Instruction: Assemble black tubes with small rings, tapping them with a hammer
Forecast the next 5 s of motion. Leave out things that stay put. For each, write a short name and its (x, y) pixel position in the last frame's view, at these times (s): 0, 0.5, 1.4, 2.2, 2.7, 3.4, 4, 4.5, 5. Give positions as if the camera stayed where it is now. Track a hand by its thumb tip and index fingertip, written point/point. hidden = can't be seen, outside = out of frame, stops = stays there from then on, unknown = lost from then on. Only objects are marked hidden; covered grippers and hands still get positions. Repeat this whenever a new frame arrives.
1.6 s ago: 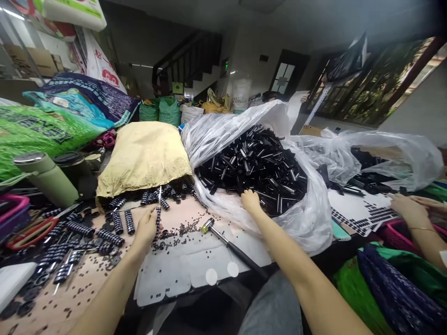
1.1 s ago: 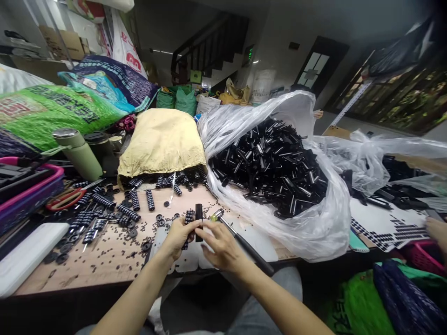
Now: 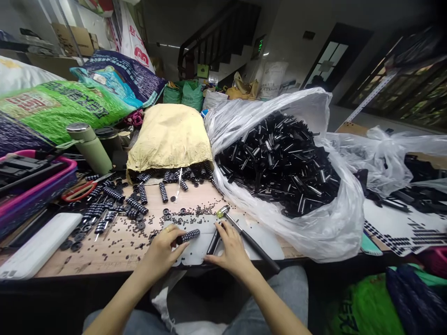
hammer with yellow-green tip and black handle: (249, 240) (249, 240) (249, 240) (235, 250) (215, 248) (246, 248) stops
stack of black rings on a pin: (187, 236) (196, 234) (194, 245) hidden hidden hidden hidden hidden hidden
glossy black tube: (214, 241) (216, 242) (198, 242) (200, 234) hidden hidden hidden hidden hidden
stack of black rings on a pin: hidden hidden hidden hidden hidden (174, 191) (180, 214) (176, 211) (178, 219)
glossy black tube: hidden hidden hidden hidden hidden hidden (221, 218) (207, 246) (203, 252)
left hand: (188, 243)/(189, 236) (201, 215)/(206, 212) (205, 226)/(208, 223) (199, 241)/(206, 229) (207, 245)/(212, 234) (175, 195)/(175, 188) (218, 219)/(217, 227) (178, 226)/(190, 219) (182, 210)/(186, 202)
right hand: (207, 260)/(216, 225) (205, 269)/(221, 220) (194, 262)/(204, 220) (235, 252)/(238, 261) (217, 251)/(218, 259) (262, 199)/(259, 201) (225, 213)/(221, 210) (199, 271)/(204, 228) (198, 279)/(200, 236)

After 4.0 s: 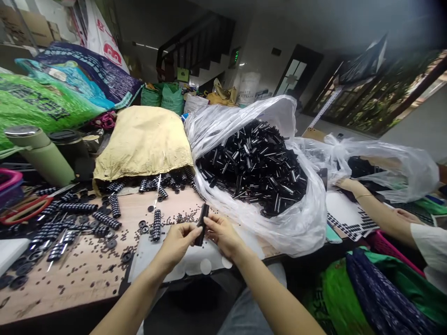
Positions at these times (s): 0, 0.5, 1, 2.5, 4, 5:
hammer with yellow-green tip and black handle: (228, 252) (228, 252) (228, 252) (222, 248) (200, 255) (230, 248)
glossy black tube: (202, 224) (189, 256) (184, 262) (185, 250) (177, 256) hidden
left hand: (199, 226)/(199, 234) (156, 238)/(170, 228) (160, 220)/(164, 210) (181, 256)/(191, 241) (197, 259)/(205, 243) (120, 223)/(128, 215)
right hand: (206, 219)/(202, 215) (180, 285)/(186, 237) (180, 293)/(181, 245) (221, 245)/(227, 241) (206, 262)/(207, 273) (235, 190)/(239, 187)

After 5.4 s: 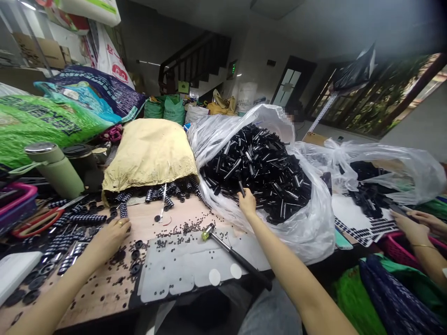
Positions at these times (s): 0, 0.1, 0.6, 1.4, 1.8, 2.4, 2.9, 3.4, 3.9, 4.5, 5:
hammer with yellow-green tip and black handle: (237, 257) (237, 257) (237, 257) (237, 257) (237, 257) (237, 257) (235, 260) (196, 293) (227, 244) (232, 250) (238, 256)
stack of black rings on a pin: hidden hidden (175, 242) (177, 260) (184, 270) hidden hidden hidden hidden hidden hidden
glossy black tube: (242, 189) (232, 198) (192, 236) (187, 264) (190, 265) (197, 259) (193, 256) (190, 261) hidden hidden hidden
stack of black rings on a pin: hidden hidden hidden hidden hidden hidden hidden hidden hidden (96, 213) (130, 227)
left hand: (128, 230)/(131, 229) (136, 226)/(136, 224) (189, 229)/(186, 231) (182, 235)/(189, 235) (191, 238)/(195, 243) (198, 263)/(200, 242) (186, 265)/(198, 252) (201, 271)/(203, 250) (102, 221)/(108, 212) (83, 222)/(93, 211) (163, 267)/(174, 270)
right hand: (239, 193)/(239, 192) (234, 194)/(230, 198) (196, 224)/(188, 234) (189, 294)/(190, 234) (190, 296)/(191, 236) (192, 276)/(197, 239) (236, 265)/(235, 274) (200, 293)/(204, 304) (230, 246)/(236, 252) (195, 227)/(197, 225) (226, 196)/(229, 193)

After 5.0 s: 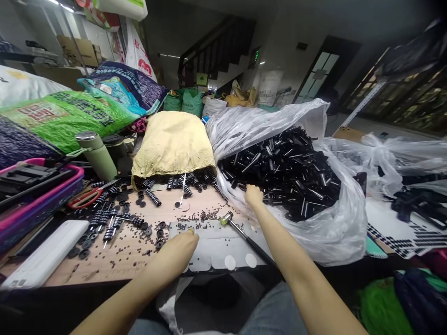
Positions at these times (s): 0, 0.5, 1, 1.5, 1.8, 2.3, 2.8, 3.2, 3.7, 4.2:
hammer with yellow-green tip and black handle: (250, 242) (250, 242) (250, 242) (250, 242) (250, 242) (250, 242) (252, 243) (239, 256) (213, 266) (246, 236)
stack of black rings on a pin: (157, 209) (191, 227) (195, 229) (197, 244) (200, 249) (205, 252) hidden hidden hidden (214, 285)
glossy black tube: hidden (249, 189) (210, 228) (212, 247) (208, 248) (211, 248) (208, 242) (207, 238) (207, 241) (213, 281)
left hand: (186, 245)/(195, 250) (200, 227)/(199, 223) (212, 224)/(204, 227) (203, 222)/(208, 222) (207, 224)/(210, 224) (214, 227)/(217, 229) (205, 246)/(215, 238) (201, 246)/(212, 236) (217, 262)/(215, 237) (183, 217)/(181, 209)
right hand: (244, 189)/(247, 186) (251, 191)/(255, 189) (208, 252)/(212, 217) (206, 283)/(215, 221) (199, 287)/(212, 221) (206, 277)/(215, 225) (235, 244)/(240, 232) (244, 259)/(244, 269) (215, 267)/(217, 278) (246, 240)/(251, 248)

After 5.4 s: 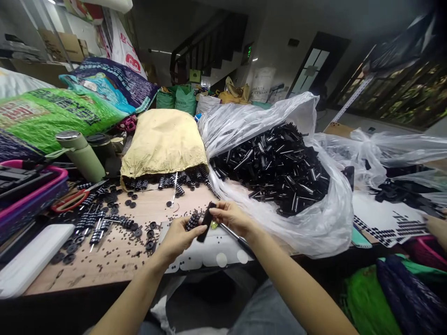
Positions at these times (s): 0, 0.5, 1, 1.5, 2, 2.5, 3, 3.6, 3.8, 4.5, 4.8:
hammer with yellow-green tip and black handle: (241, 242) (241, 242) (241, 242) (241, 242) (237, 245) (201, 262) (229, 231) (232, 232) stops
stack of black rings on a pin: (193, 221) (185, 243) (187, 251) hidden hidden hidden hidden hidden hidden hidden hidden
glossy black tube: (206, 221) (206, 237) (192, 246) (195, 244) (194, 242) (187, 247) (216, 266) hidden hidden hidden hidden
left hand: (204, 226)/(200, 224) (191, 222)/(196, 219) (193, 225)/(197, 223) (201, 240)/(201, 227) (188, 248)/(199, 237) (209, 261)/(203, 235) (215, 266)/(214, 246) (135, 230)/(132, 224) (122, 248)/(128, 235) (145, 191)/(145, 194) (135, 202)/(137, 205)
right hand: (211, 208)/(210, 211) (202, 262)/(210, 213) (193, 272)/(193, 221) (191, 265)/(197, 226) (239, 245)/(242, 248) (210, 263)/(210, 270) (233, 233)/(238, 240) (233, 232)/(241, 235) stops

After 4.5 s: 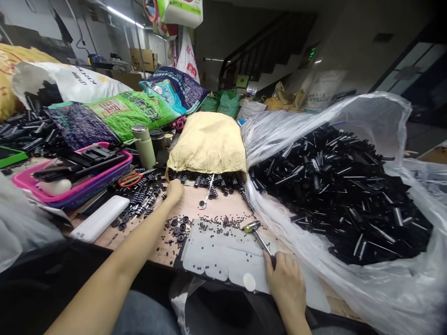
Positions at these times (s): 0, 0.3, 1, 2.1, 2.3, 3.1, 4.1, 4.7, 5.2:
hammer with yellow-green tip and black handle: (270, 254) (270, 254) (276, 267) stops
stack of black rings on a pin: hidden (165, 193) (159, 239) (193, 234) (191, 236) (161, 231) (178, 230) (206, 238) (222, 237)
small black ring: hidden hidden hidden hidden hidden (172, 221) (191, 217) (213, 232) hidden
left hand: (183, 186)/(182, 188) (176, 194)/(176, 197) (146, 231)/(143, 242) (197, 236)/(200, 224) (195, 236)/(198, 226) (167, 231)/(170, 220) (185, 229)/(187, 218) (211, 240)/(215, 228) (228, 241)/(228, 229)
right hand: (267, 256)/(276, 264) (267, 256)/(276, 263) (187, 220)/(182, 221) (199, 230)/(201, 224) (197, 231)/(198, 225) (170, 217)/(171, 221) (192, 213)/(192, 216) (217, 228)/(215, 230) (291, 215)/(282, 213)

